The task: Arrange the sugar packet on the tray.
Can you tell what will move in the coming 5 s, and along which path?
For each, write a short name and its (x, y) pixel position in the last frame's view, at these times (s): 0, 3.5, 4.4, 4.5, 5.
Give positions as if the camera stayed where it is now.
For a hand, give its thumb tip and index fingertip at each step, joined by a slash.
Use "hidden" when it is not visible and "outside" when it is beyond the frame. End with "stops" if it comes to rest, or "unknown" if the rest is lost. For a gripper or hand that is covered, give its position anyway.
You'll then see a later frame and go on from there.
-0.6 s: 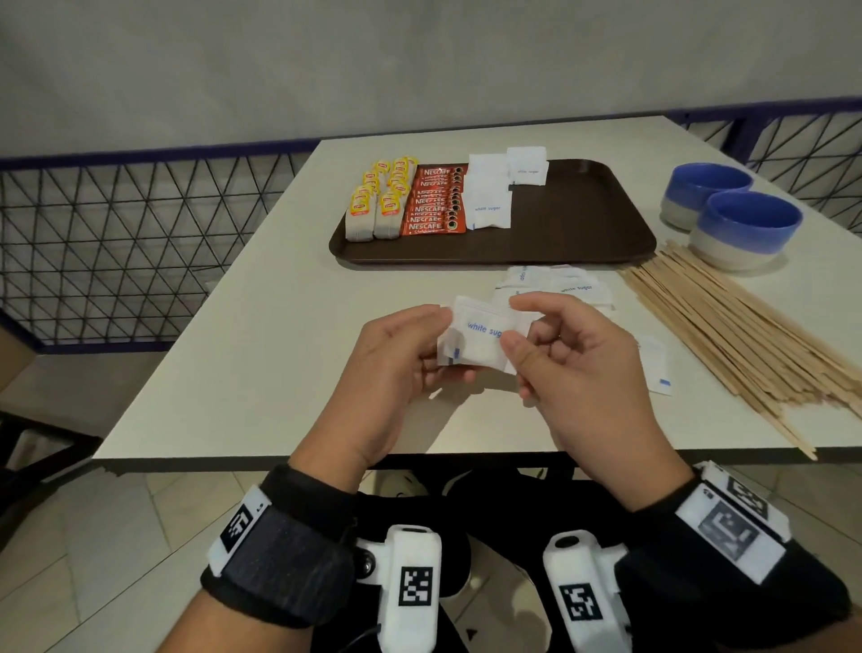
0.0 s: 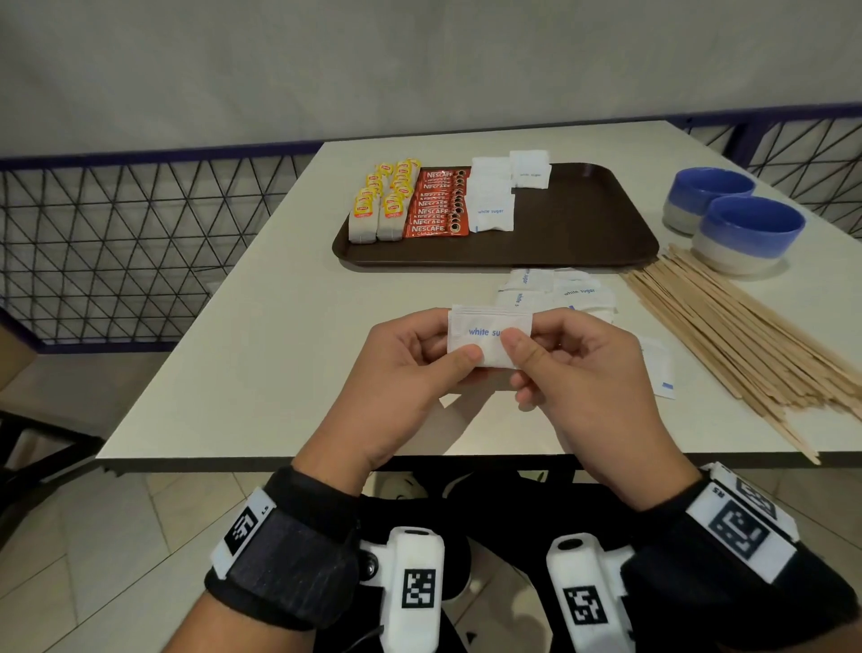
small stack of white sugar packets: (489, 335) (530, 175) stops
small stack of white sugar packets: (657, 368) (657, 368) (616, 346) (638, 341) (477, 340)

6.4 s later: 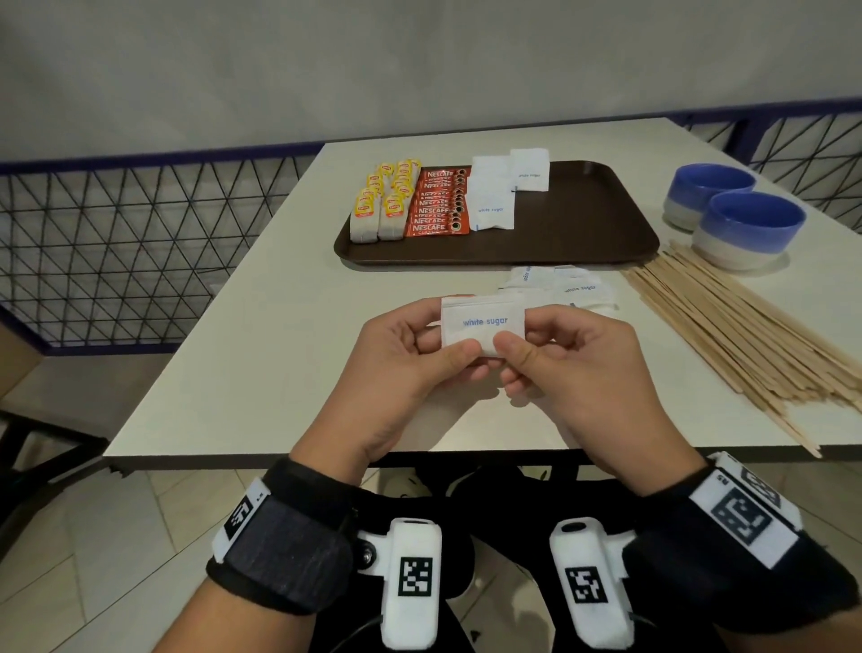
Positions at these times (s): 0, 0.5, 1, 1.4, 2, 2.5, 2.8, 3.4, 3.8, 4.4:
small stack of white sugar packets: (482, 324) (482, 326) (485, 328) (489, 343) hidden hidden hidden hidden (531, 177) (531, 177)

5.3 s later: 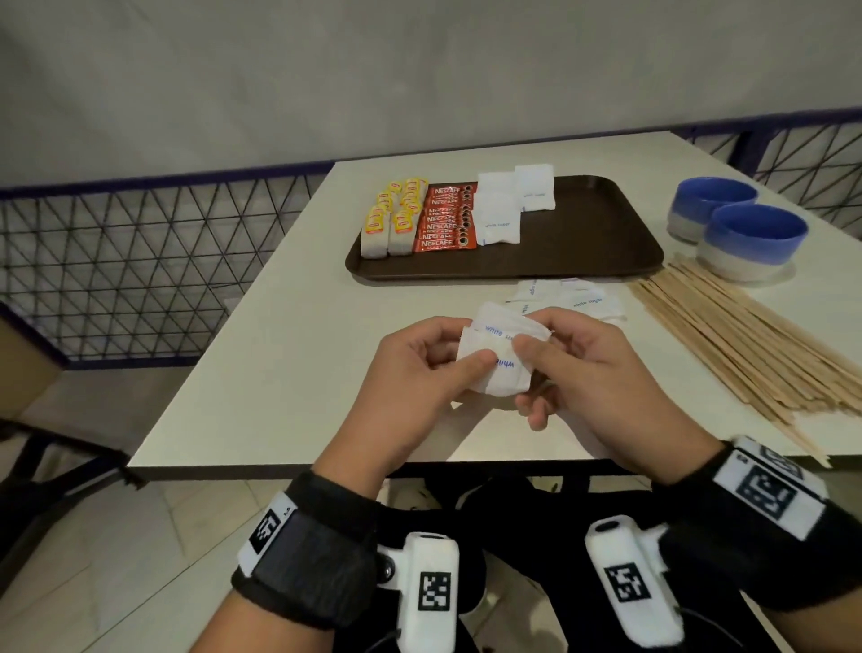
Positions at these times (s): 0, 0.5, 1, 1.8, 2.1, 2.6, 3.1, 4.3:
small stack of white sugar packets: (501, 350) (519, 350) (559, 324) (512, 360) (505, 367) (511, 357) (518, 363) hidden
left hand: (486, 357)/(488, 334) (491, 358)/(484, 328) (464, 361)/(466, 342) (458, 335)/(475, 314) (486, 363)/(482, 315) (496, 370)/(494, 333) (496, 377)/(503, 353) unknown
right hand: (516, 341)/(502, 340) (541, 339)/(528, 336) (571, 328)/(553, 316) (531, 353)/(528, 354) (518, 366)/(532, 334) (528, 349)/(522, 356) (552, 325)/(523, 350) unknown

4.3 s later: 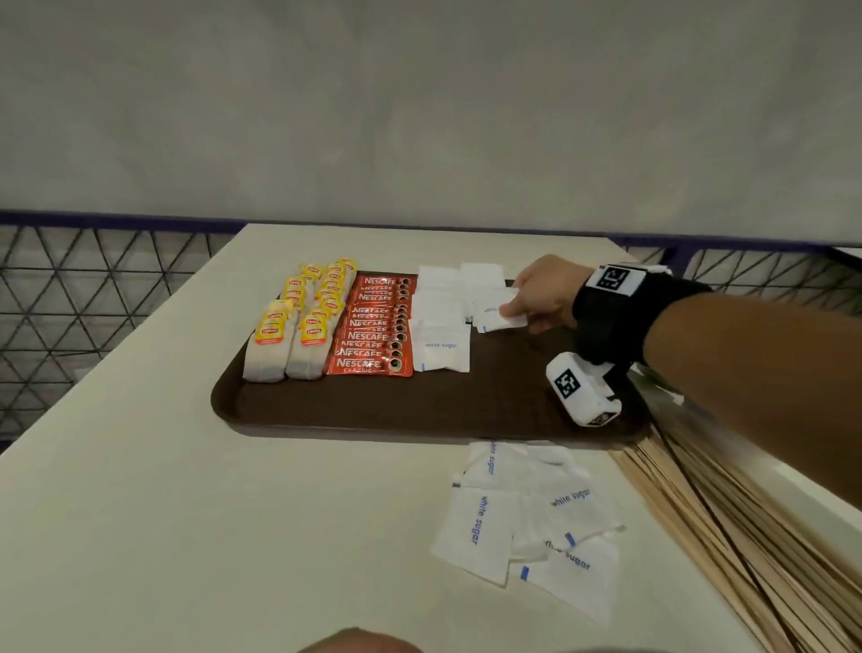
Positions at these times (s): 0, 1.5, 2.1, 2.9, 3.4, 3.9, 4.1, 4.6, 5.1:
small stack of white sugar packets: (571, 504) (571, 504) (565, 534) (427, 589) (417, 578) (443, 586) (462, 571) (450, 611) (451, 615)

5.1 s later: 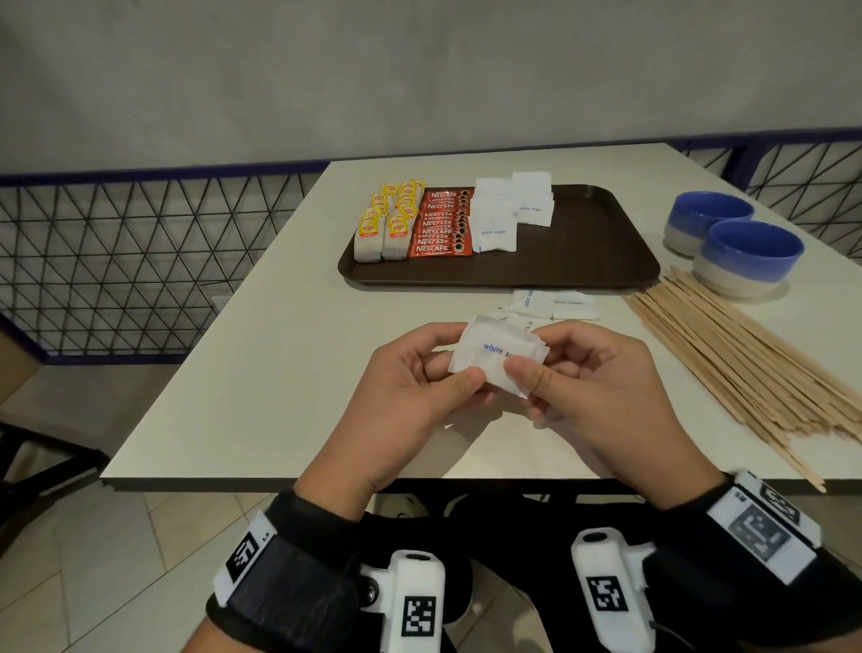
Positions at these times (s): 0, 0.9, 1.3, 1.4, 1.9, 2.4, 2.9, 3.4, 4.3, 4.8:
small stack of white sugar packets: (497, 354) (498, 367) (556, 228) (560, 212) hidden hidden hidden (534, 214) stops
small stack of white sugar packets: hidden hidden (521, 392) (521, 392) (521, 392) (521, 392) (521, 392) (521, 392) (489, 378) (472, 356)
left hand: (475, 375)/(482, 336) (474, 374)/(489, 350) (471, 369)/(472, 356) (463, 367)/(470, 359) unknown
right hand: (512, 365)/(515, 351) (522, 353)/(511, 361) (571, 211)/(572, 221) (571, 194)/(574, 204) unknown

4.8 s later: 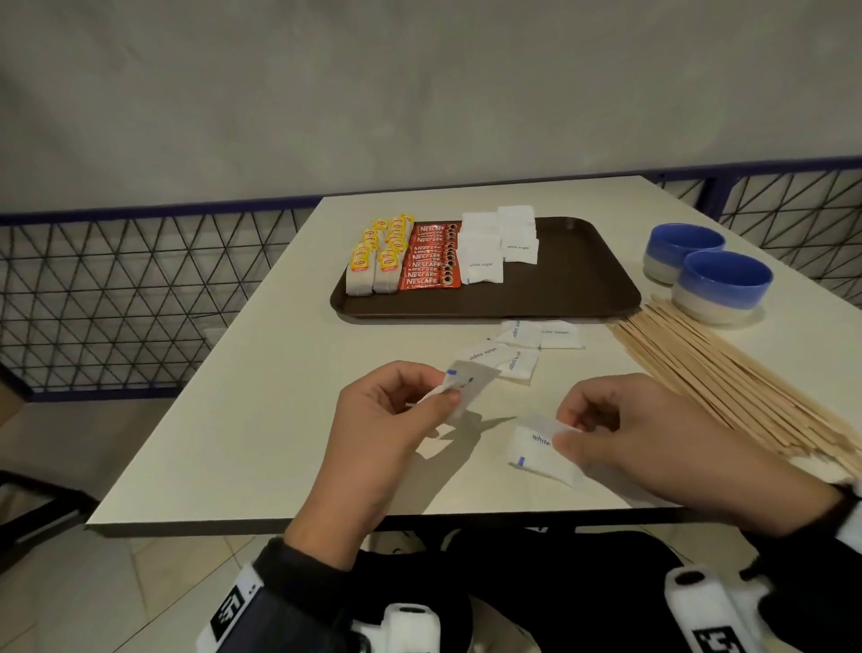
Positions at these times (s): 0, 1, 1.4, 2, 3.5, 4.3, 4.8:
small stack of white sugar packets: (463, 388) (470, 384) (476, 384) (469, 378) (519, 271) (529, 258) (528, 261)
left hand: (451, 396)/(453, 392) (455, 390)/(460, 374) (462, 397)/(456, 395) (454, 388)/(453, 386) (443, 389)/(460, 390) (466, 399)/(467, 413) unknown
right hand: (553, 434)/(560, 439) (477, 386)/(472, 387) (497, 384)/(489, 385) (502, 390)/(489, 381) (534, 278)/(533, 281) (536, 261)/(538, 256) (525, 274)/(533, 264)

